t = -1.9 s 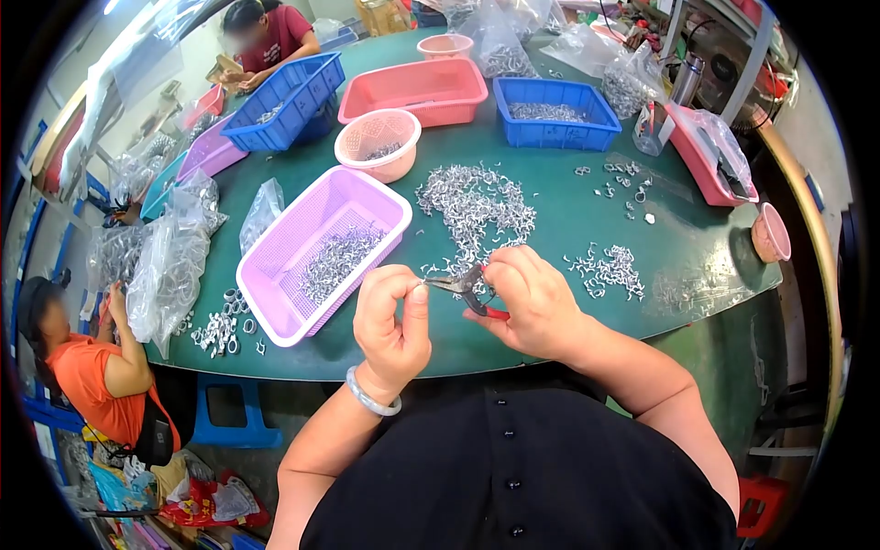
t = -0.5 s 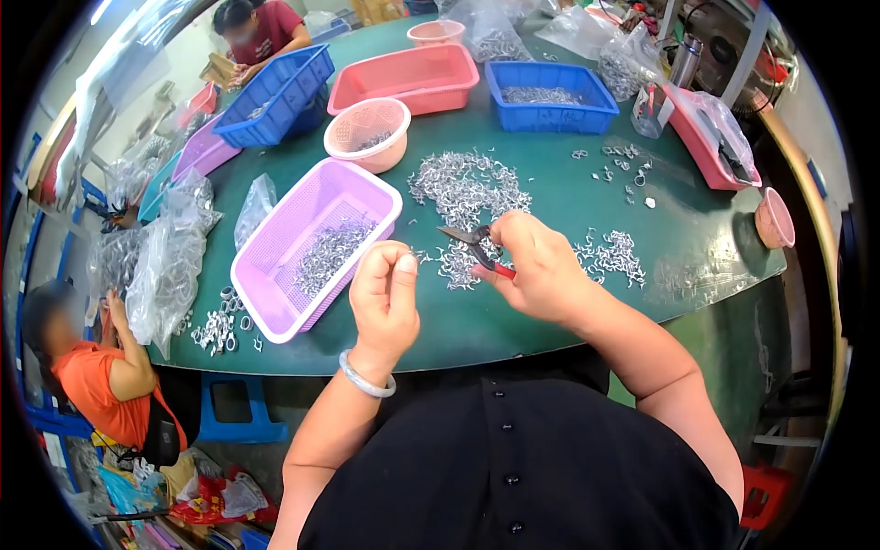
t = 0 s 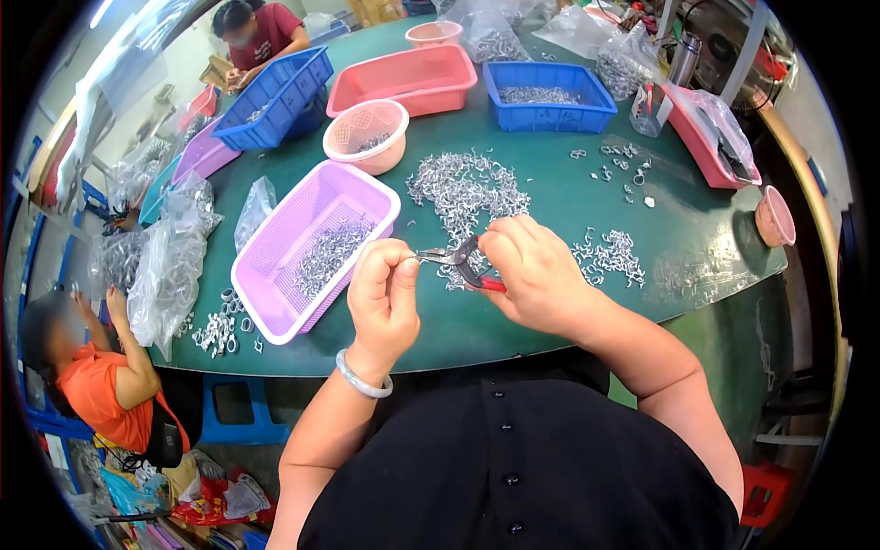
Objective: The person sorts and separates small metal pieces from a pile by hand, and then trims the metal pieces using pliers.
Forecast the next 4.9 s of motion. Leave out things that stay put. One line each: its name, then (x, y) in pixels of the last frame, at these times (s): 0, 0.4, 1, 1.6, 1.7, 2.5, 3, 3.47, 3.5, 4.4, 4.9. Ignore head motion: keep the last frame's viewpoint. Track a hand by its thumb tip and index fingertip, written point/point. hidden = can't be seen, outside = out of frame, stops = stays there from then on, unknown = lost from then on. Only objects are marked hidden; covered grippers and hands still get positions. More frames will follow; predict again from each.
right hand: (488, 283)/(489, 253) (491, 284)/(493, 254) (493, 285)/(499, 261) (489, 277)/(494, 253) (489, 275)/(493, 252) (493, 283)/(502, 249) (495, 274)/(495, 246) (494, 264)/(496, 242) (494, 264)/(496, 241) (501, 267)/(501, 245) (502, 263)/(502, 242)

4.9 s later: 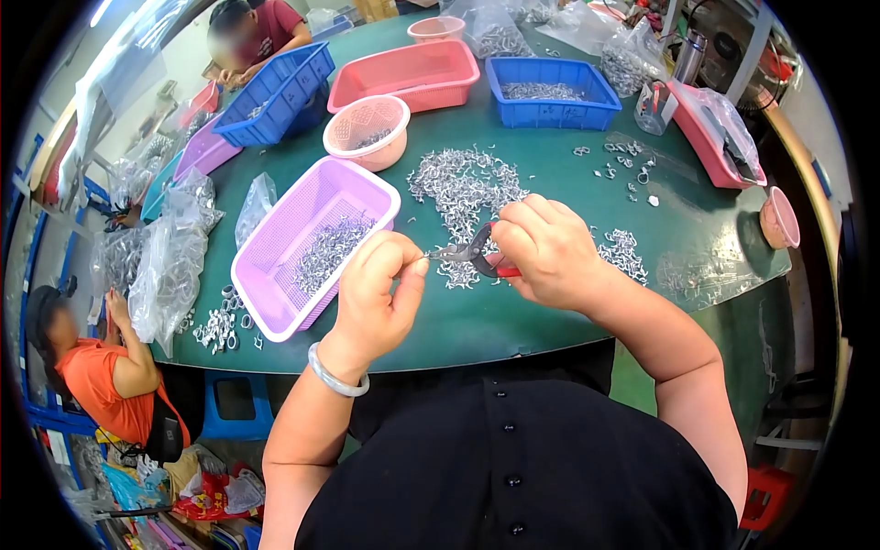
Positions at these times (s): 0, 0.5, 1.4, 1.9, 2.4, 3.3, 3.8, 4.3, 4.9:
red-handled pliers: (484, 252) (484, 247) (481, 241) (482, 239) (482, 237) (481, 250) (476, 270) (493, 224) (509, 230)
small silver metal piece: (426, 256) (427, 255) (424, 243) (425, 245) (426, 243) (435, 265) (444, 265) (455, 252) (451, 235)
left hand: (421, 264)/(417, 265) (425, 261)/(420, 266) (418, 248)/(417, 254) (420, 251)/(419, 257) (423, 252)/(422, 259) (428, 264)/(437, 268) (438, 264)/(445, 268) (450, 258)/(446, 266) (441, 240)/(449, 244)
right hand: (502, 262)/(501, 241) (502, 260)/(502, 239) (503, 256)/(502, 229) (505, 251)/(505, 231) (507, 249)/(506, 232) (447, 287)/(457, 234) (453, 275)/(460, 232) (470, 247)/(470, 212) (463, 248)/(476, 211)

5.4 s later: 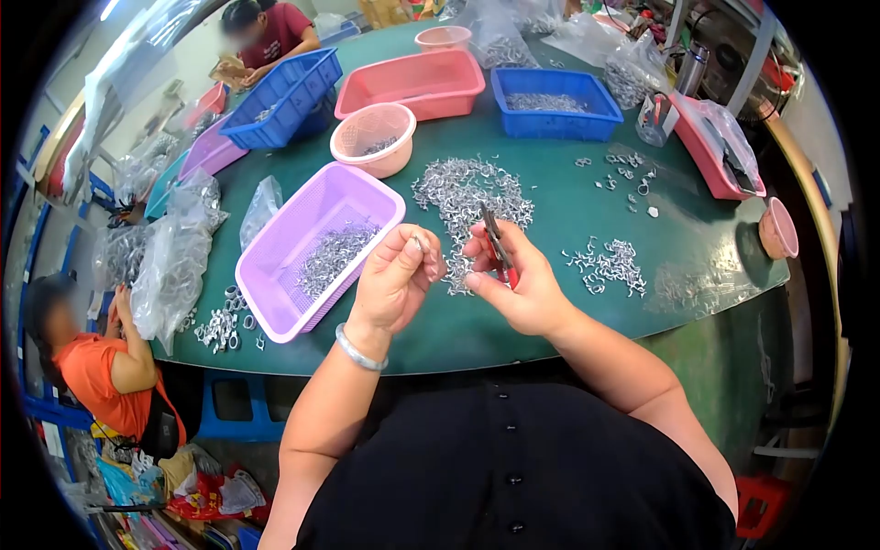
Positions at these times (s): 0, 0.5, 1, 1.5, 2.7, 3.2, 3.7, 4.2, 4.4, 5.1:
red-handled pliers: (500, 253) (484, 264) (464, 254) (466, 257) (470, 251) (471, 250) (464, 246) (470, 248) stops
right hand: (472, 281)/(474, 233) (466, 293)/(471, 246) (462, 278)/(474, 237) (465, 280)/(477, 239) (494, 271)/(494, 243) (501, 264)/(496, 241) (498, 256)/(494, 235) (489, 273)/(488, 235) (488, 277)/(488, 239) (490, 277)/(491, 246)

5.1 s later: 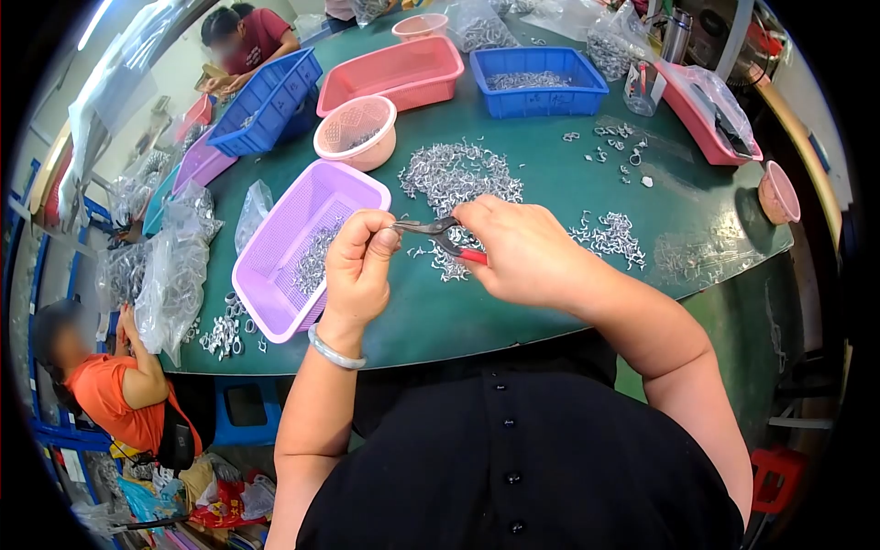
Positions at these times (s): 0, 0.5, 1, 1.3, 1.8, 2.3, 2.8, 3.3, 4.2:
red-handled pliers: (452, 235) (454, 240) (453, 259) (453, 263) (455, 266) (469, 256) (477, 248) (469, 264) (461, 251)
small silver metal piece: (395, 227) (394, 232) (399, 237) (401, 238) (407, 237) (412, 229) (399, 234) (380, 235) (394, 241)
left hand: (394, 230)/(396, 232) (392, 238)/(390, 243) (397, 245)/(396, 249) (398, 246)/(403, 249) (405, 245)/(409, 249) (402, 235)/(397, 232) (393, 233)/(401, 239) (379, 237)/(387, 243) (390, 248)/(391, 250)
right hand: (476, 259)/(474, 227) (470, 264)/(467, 243) (449, 285)/(453, 267) (448, 289)/(448, 273) (442, 294)/(446, 281) (463, 285)/(464, 265) (460, 285)/(459, 245) (457, 298)/(456, 252) (471, 273)/(470, 222)

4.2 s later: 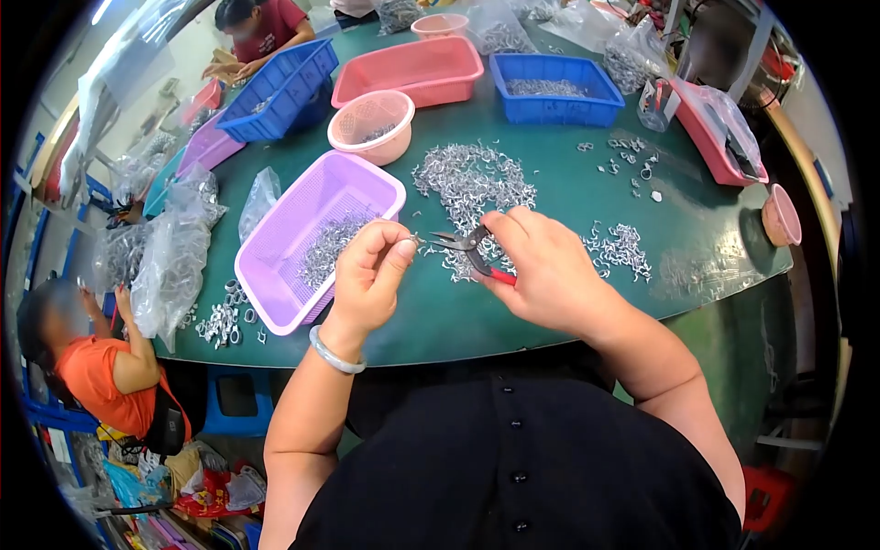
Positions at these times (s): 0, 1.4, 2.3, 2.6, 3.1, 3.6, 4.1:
red-handled pliers: (481, 252) (484, 266) (514, 244) (498, 238) (475, 239) stops
small silver metal piece: (414, 238) (431, 270) (419, 255) (431, 253) (443, 270) (434, 261) (400, 250)
left hand: (409, 244)/(410, 247) (426, 275)/(421, 275) (414, 257)/(420, 261) (426, 257)/(435, 261) (439, 280)/(444, 281) (428, 269)/(430, 273) (393, 250)/(404, 257)
right hand: (490, 275)/(492, 223) (512, 279)/(512, 255) (508, 273)/(509, 233) (475, 275)/(467, 229) (456, 267)/(449, 242) (443, 264)/(444, 234) (452, 269)/(447, 230)

